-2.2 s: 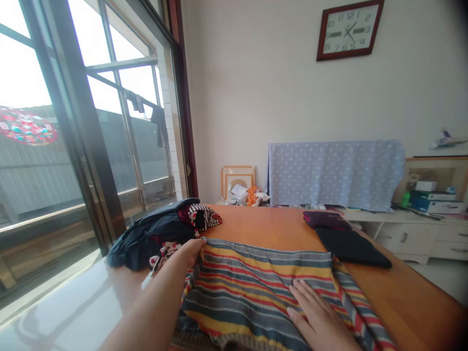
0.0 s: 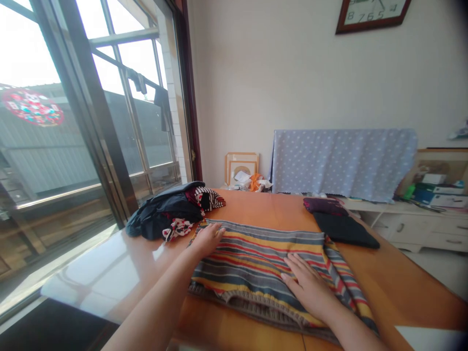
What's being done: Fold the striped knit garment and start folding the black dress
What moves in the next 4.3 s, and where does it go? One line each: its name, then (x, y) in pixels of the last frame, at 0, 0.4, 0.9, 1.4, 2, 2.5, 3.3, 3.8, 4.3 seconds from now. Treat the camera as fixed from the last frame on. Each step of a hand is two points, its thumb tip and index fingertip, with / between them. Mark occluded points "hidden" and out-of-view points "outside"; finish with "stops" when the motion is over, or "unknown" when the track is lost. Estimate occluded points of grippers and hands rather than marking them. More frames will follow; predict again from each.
striped knit garment: (265, 271) (259, 268) (255, 263) (255, 263) (255, 263) (252, 256) (251, 256) (249, 258) (250, 261)
left hand: (225, 231)/(224, 227) (237, 272)/(233, 252) (245, 279)/(240, 255) (250, 270)/(242, 250) (345, 303)/(335, 273) unknown
right hand: (286, 276)/(285, 259) (288, 276)/(286, 259) (298, 299)/(296, 273) (326, 284)/(323, 266) (366, 270)/(349, 266) (331, 230)/(324, 231) (321, 230)/(320, 222) (308, 243)/(307, 232) (316, 239)/(312, 232)

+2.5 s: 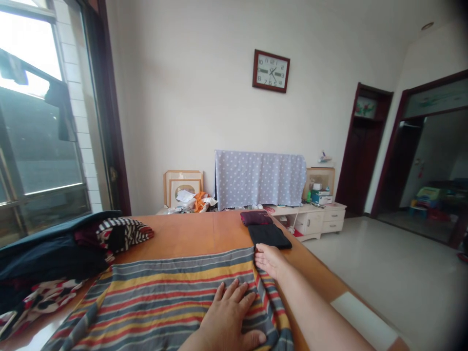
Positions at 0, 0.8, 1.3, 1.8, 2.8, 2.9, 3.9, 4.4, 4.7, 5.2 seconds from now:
striped knit garment: (179, 304) (178, 305) (177, 308) (178, 312) (176, 320) (175, 322) (172, 323) (171, 320) (166, 322) (158, 325)
right hand: (257, 246)/(252, 247) (249, 247)/(249, 239) (240, 265)/(240, 251) (246, 258)/(244, 251) (265, 263)/(267, 272) (269, 268)/(274, 279) (254, 284)/(256, 285) (257, 258)/(258, 264) unknown

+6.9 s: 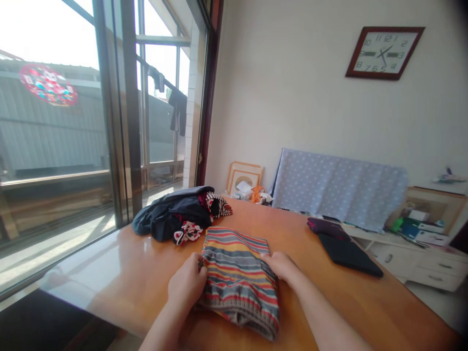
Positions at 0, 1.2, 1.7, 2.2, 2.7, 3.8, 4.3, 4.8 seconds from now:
striped knit garment: (238, 275) (289, 296) (301, 304) (296, 299) (296, 301) (303, 310) (290, 300) (286, 296)
left hand: (203, 268)/(203, 263) (249, 282)/(246, 275) (307, 348)/(302, 335) (284, 332)/(289, 330) (289, 339)/(292, 334) (295, 328)/(283, 338) (258, 305)/(252, 297) (242, 296)/(244, 285)
right hand: (264, 256)/(269, 265) (342, 330)/(334, 319) outside/(325, 347) outside/(317, 331) outside/(319, 340) (353, 334)/(347, 344) (300, 327)/(290, 299) (294, 331)/(285, 299)

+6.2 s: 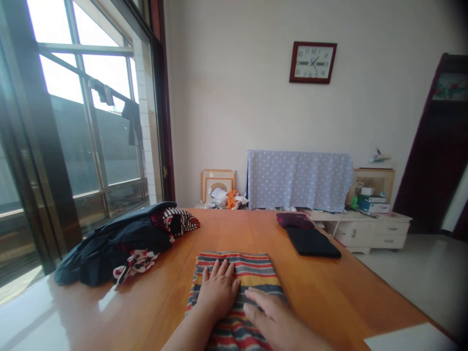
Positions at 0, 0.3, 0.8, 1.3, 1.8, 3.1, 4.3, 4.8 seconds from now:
left hand: (238, 280)/(235, 266) (238, 280)/(236, 265) (232, 277)/(229, 262) (232, 275)/(225, 261) unknown
right hand: (246, 309)/(242, 291) (234, 268)/(233, 257) (234, 272)/(234, 259) (238, 270)/(242, 256) (254, 257)/(258, 251) (279, 242)/(273, 246) outside/(255, 331) (297, 325)/(295, 307)

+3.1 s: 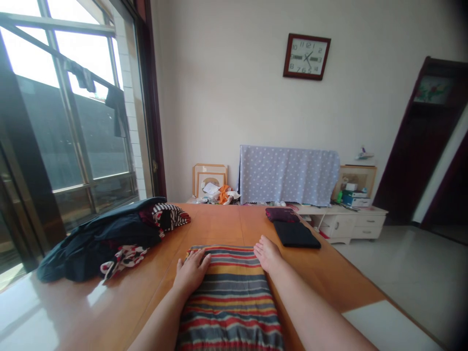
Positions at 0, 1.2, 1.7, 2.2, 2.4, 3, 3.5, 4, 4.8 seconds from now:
striped knit garment: (228, 292) (228, 292) (225, 288) (226, 291) (226, 290) (226, 291) (223, 292) (207, 295) (204, 297)
left hand: (210, 257)/(207, 251) (216, 310)/(208, 288) unknown
right hand: (264, 235)/(259, 239) (242, 348)/(238, 315) (275, 308)/(275, 293) (271, 315)/(279, 320) (271, 313)/(276, 320) (265, 327)/(263, 320) (251, 309)/(244, 297) (169, 341)/(162, 320) unknown

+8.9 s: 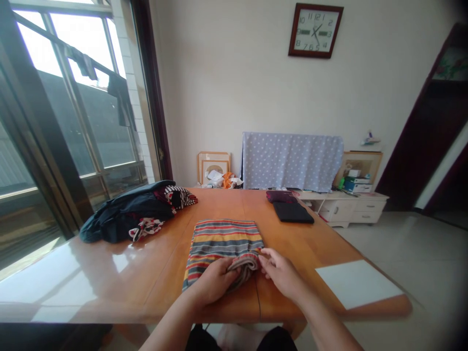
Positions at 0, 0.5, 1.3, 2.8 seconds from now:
striped knit garment: (225, 253) (226, 255) (226, 256) (230, 238)
left hand: (243, 274)/(247, 269) (241, 271)/(246, 271) (240, 317)/(238, 269) (212, 221)/(208, 227)
right hand: (261, 261)/(257, 254) (258, 273)/(259, 247) (264, 282)/(254, 271) (249, 220)/(249, 228)

